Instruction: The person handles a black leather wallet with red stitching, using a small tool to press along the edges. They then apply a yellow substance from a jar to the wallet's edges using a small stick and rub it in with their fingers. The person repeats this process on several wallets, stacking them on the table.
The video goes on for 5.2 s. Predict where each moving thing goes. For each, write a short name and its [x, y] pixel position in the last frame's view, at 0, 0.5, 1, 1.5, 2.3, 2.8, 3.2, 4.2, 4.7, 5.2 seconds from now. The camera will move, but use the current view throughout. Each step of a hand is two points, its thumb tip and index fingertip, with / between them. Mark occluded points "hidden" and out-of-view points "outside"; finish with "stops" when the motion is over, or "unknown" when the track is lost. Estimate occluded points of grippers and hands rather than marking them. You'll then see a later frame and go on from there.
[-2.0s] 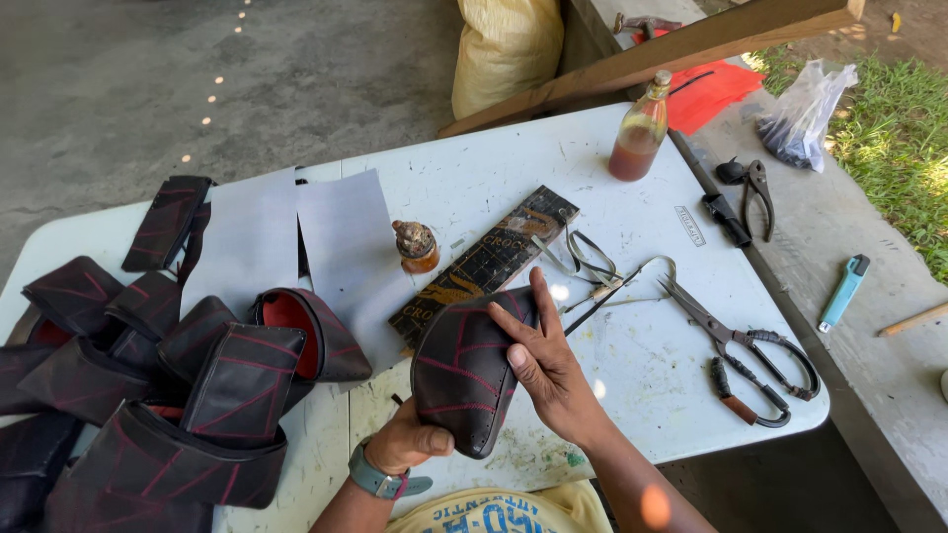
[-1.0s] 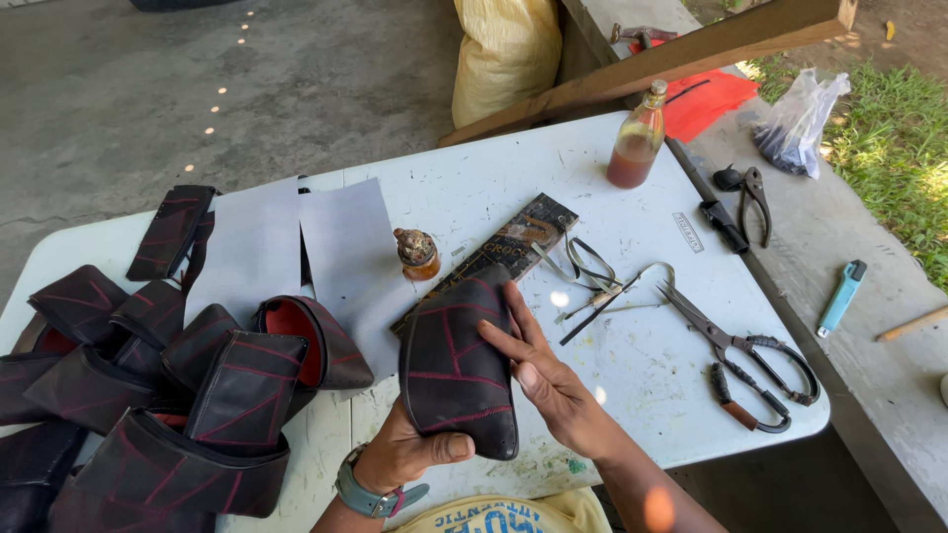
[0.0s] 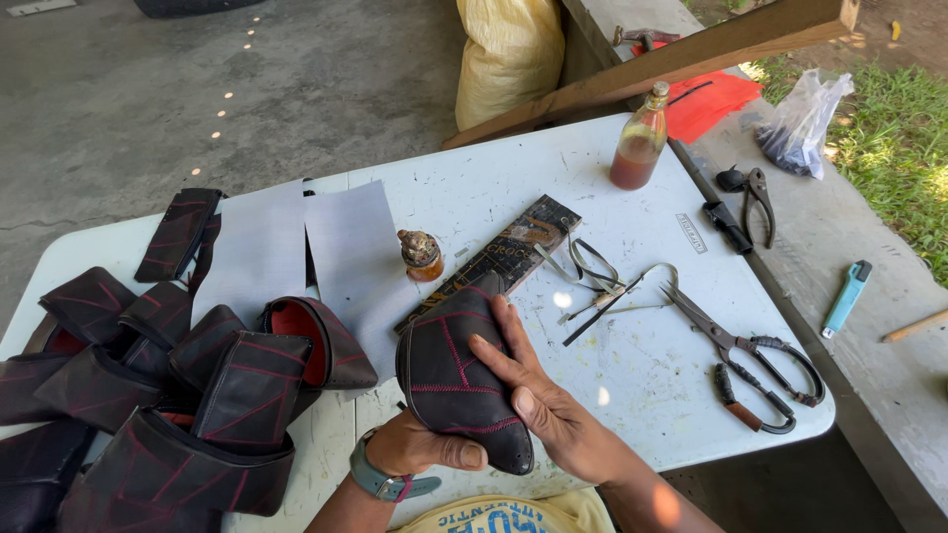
black leather pouch with red stitching: [458, 370] [473, 358] [486, 361] [487, 360] [479, 355] [424, 338] [425, 358] [435, 353] stops
left hand: [476, 458]/[500, 406] [481, 419]/[504, 374] [489, 371]/[502, 339] [474, 340]/[522, 336] [529, 375]/[537, 359] [461, 391]/[464, 347] [418, 402]/[443, 357] [458, 409]/[467, 371] [472, 422]/[483, 388] [465, 423]/[480, 392]
right hand: [522, 393]/[477, 342] [528, 377]/[484, 332] [539, 349]/[493, 315] [537, 341]/[514, 305] [547, 318]/[521, 300] [496, 394]/[495, 337] [482, 434]/[480, 400] [491, 374]/[489, 365] [498, 364]/[496, 363] [501, 378]/[500, 374]

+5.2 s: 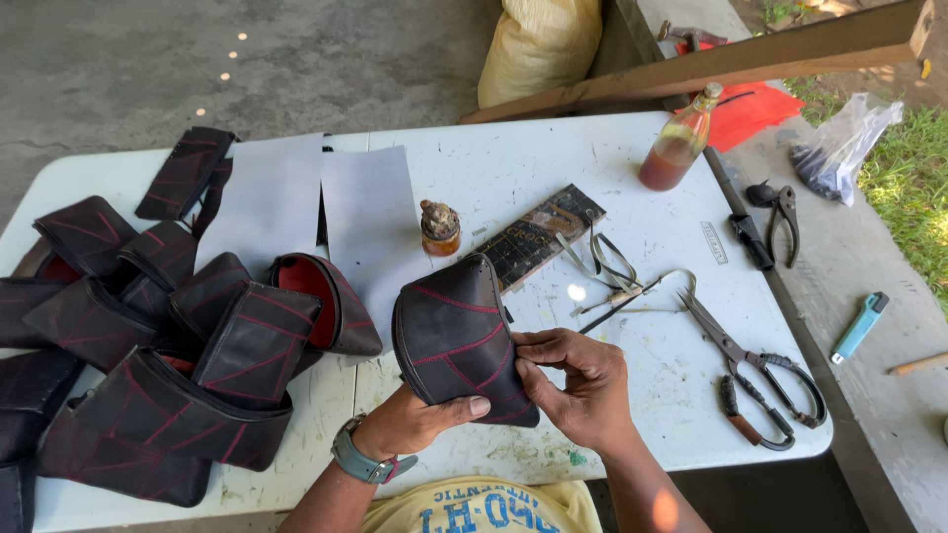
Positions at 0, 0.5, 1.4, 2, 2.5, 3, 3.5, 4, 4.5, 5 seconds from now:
black leather pouch with red stitching: [458, 339] [456, 339] [460, 335] [457, 334] [459, 365] [473, 352] [458, 367] [419, 329] [273, 147] [226, 247]
left hand: [481, 406]/[496, 376] [477, 403]/[491, 375] [476, 400]/[486, 370] [471, 392]/[479, 351] [447, 407]/[470, 361] [466, 361]/[486, 328] [390, 402]/[371, 355] [419, 283]/[373, 204] [295, 132]/[264, 96] [262, 225]/[221, 183]
right hand: [523, 365]/[523, 361] [525, 371]/[520, 363] [520, 356]/[515, 346] [530, 384]/[529, 371] [550, 366]/[537, 348] [534, 364]/[515, 315] [495, 397]/[505, 325] [453, 367]/[480, 298] [443, 364]/[442, 338] [429, 383]/[427, 363]

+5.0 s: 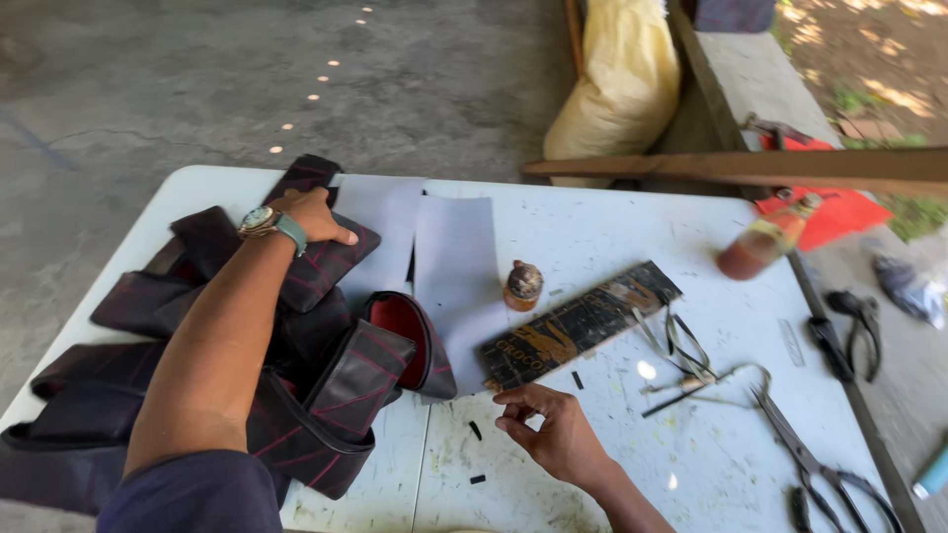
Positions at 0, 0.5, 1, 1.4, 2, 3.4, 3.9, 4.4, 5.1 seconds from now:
white-backed leather sheet: [456, 274] [456, 274] [462, 265] [397, 154] [163, 360] [179, 355] [179, 355] [179, 355] hidden
small jar of yellow glue: [520, 296] [520, 296] [550, 289] [553, 294] [555, 297] [555, 297] [555, 297] [551, 286] [547, 272]
crusty jar lid with knob: [524, 277] [524, 277] [551, 272] [556, 274] [559, 281] [559, 281] [559, 281] [556, 273] [552, 262]
stack of black leather panels: hidden hidden hidden hidden [420, 244] [421, 224] [446, 211] [588, 298] [618, 450]
left hand: [348, 240]/[316, 195] [445, 273]/[429, 249] [492, 296]/[488, 295] [381, 132]/[354, 131] [266, 339]/[240, 306] [386, 232]/[377, 241] [376, 242]/[374, 235] [413, 231]/[383, 219] [574, 292]/[548, 239]
right hand: [499, 422]/[498, 401] [517, 323]/[559, 258] [533, 293]/[567, 241] [535, 303]/[585, 239] [443, 279]/[444, 272] [402, 247]/[440, 243] [441, 220]/[480, 205] [626, 319]/[623, 248] [754, 271]/[850, 243]

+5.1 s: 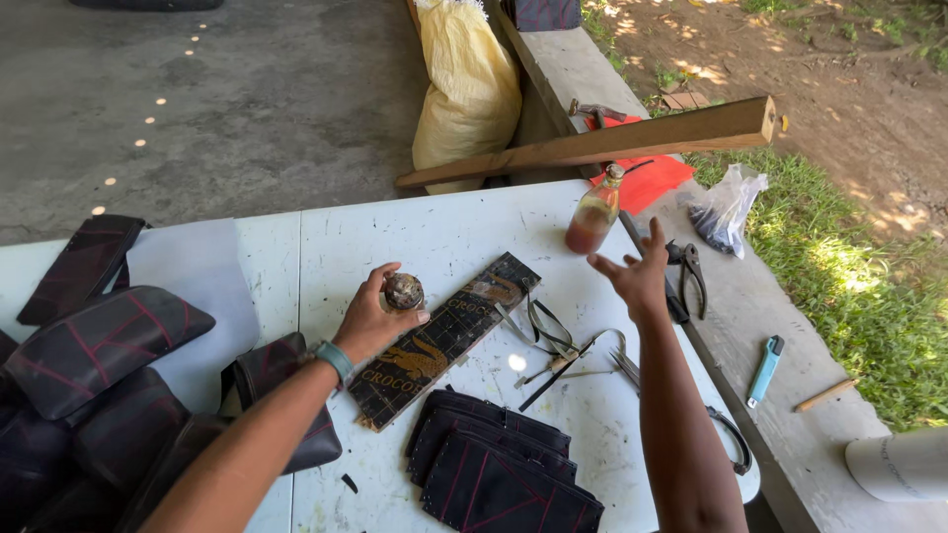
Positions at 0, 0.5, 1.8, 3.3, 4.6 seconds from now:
small jar of yellow glue: [398, 301] [402, 319] [358, 295] [571, 403] [579, 402]
crusty jar lid with knob: [401, 289] [399, 303] [315, 289] [599, 274] [596, 279]
glass bottle of brown liquid: [594, 215] [553, 220] [524, 219] stops
stack of black leather panels: [501, 466] [501, 466] [491, 436] [399, 328] [399, 328]
left hand: [427, 317]/[396, 264] [432, 336]/[383, 292] [370, 296]/[348, 278] [591, 450]/[575, 377] [589, 436]/[571, 383]
right hand: [588, 261]/[657, 221] [531, 238]/[567, 210] [505, 458]/[505, 405] [577, 287]/[603, 246] [609, 259]/[610, 248]

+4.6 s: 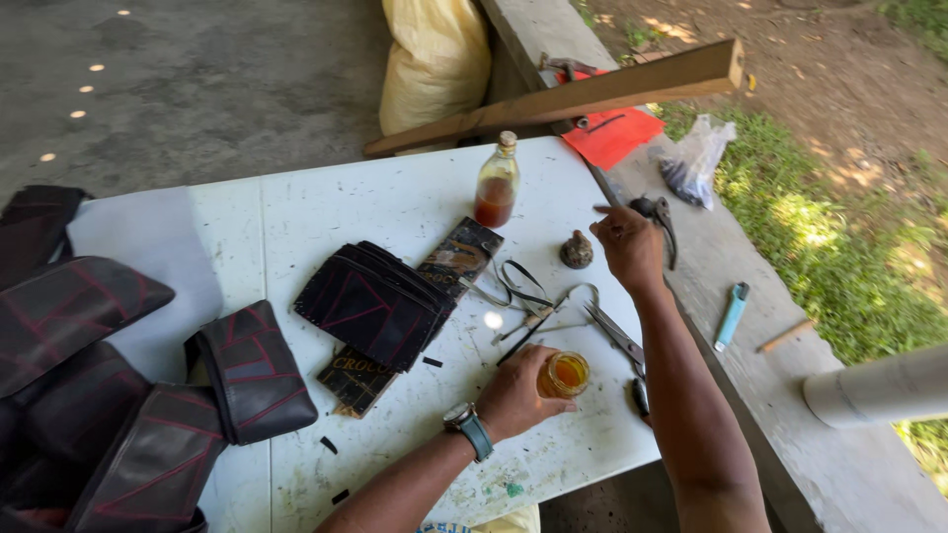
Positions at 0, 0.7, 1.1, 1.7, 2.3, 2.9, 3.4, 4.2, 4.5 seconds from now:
stack of black leather panels: [373, 305] [373, 305] [384, 311] [386, 315] [393, 276] stops
flat black leather wallet panel: hidden hidden hidden hidden [400, 327] [440, 387] [463, 379] [446, 400] [447, 402]
thin glue applicator stick: hidden hidden hidden hidden hidden hidden hidden [580, 361] [629, 371]
gray-green strip: [518, 287] [518, 287] [518, 289] [547, 273] stops
thin looped black and gray strip: [551, 315] [551, 315] [551, 315] [551, 315] [575, 283] [583, 322] stops
left hand: [575, 408]/[557, 355] [446, 344]/[421, 260] [384, 314]/[422, 279] [382, 325]/[402, 303] [398, 309]/[391, 292] [436, 365]/[432, 341] [460, 361]/[460, 329] [438, 378]/[441, 355] [441, 372]/[442, 350]
right hand: [596, 227]/[598, 216] [562, 267]/[585, 211] [527, 307]/[534, 297] [537, 320]/[534, 313] [563, 292]/[562, 277] [589, 286]/[598, 232] [622, 343]/[625, 337] [576, 355]/[585, 348] [658, 363]/[653, 351]

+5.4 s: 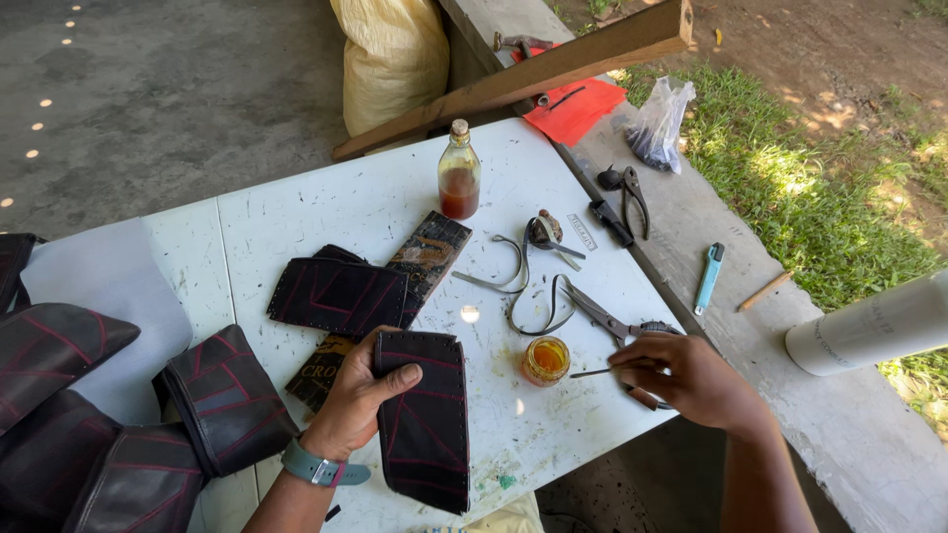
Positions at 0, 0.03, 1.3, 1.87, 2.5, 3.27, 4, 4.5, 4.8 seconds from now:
flat black leather wallet panel: [424, 420] [422, 422] [447, 430] [438, 414] [431, 405] [425, 440] [424, 412] [432, 383] [430, 385]
thin glue applicator stick: [595, 372] [598, 367] [533, 369] [535, 407] [533, 412] [509, 383] [514, 415] [522, 346] [505, 352]
left hand: [417, 370]/[411, 353] [416, 371]/[410, 355] [451, 387]/[462, 352] [447, 399]/[450, 374] [439, 398]/[443, 371] [432, 398]/[442, 373] [434, 411]/[436, 383] [439, 362]/[422, 350] [437, 359]/[422, 351]
right hand: [624, 373]/[615, 360] [634, 368]/[624, 354] [550, 384]/[552, 370] [558, 404]/[552, 392] [567, 405]/[557, 396] [528, 389]/[531, 384] [548, 403]/[540, 393] [546, 372]/[552, 361] [526, 379]/[529, 364]

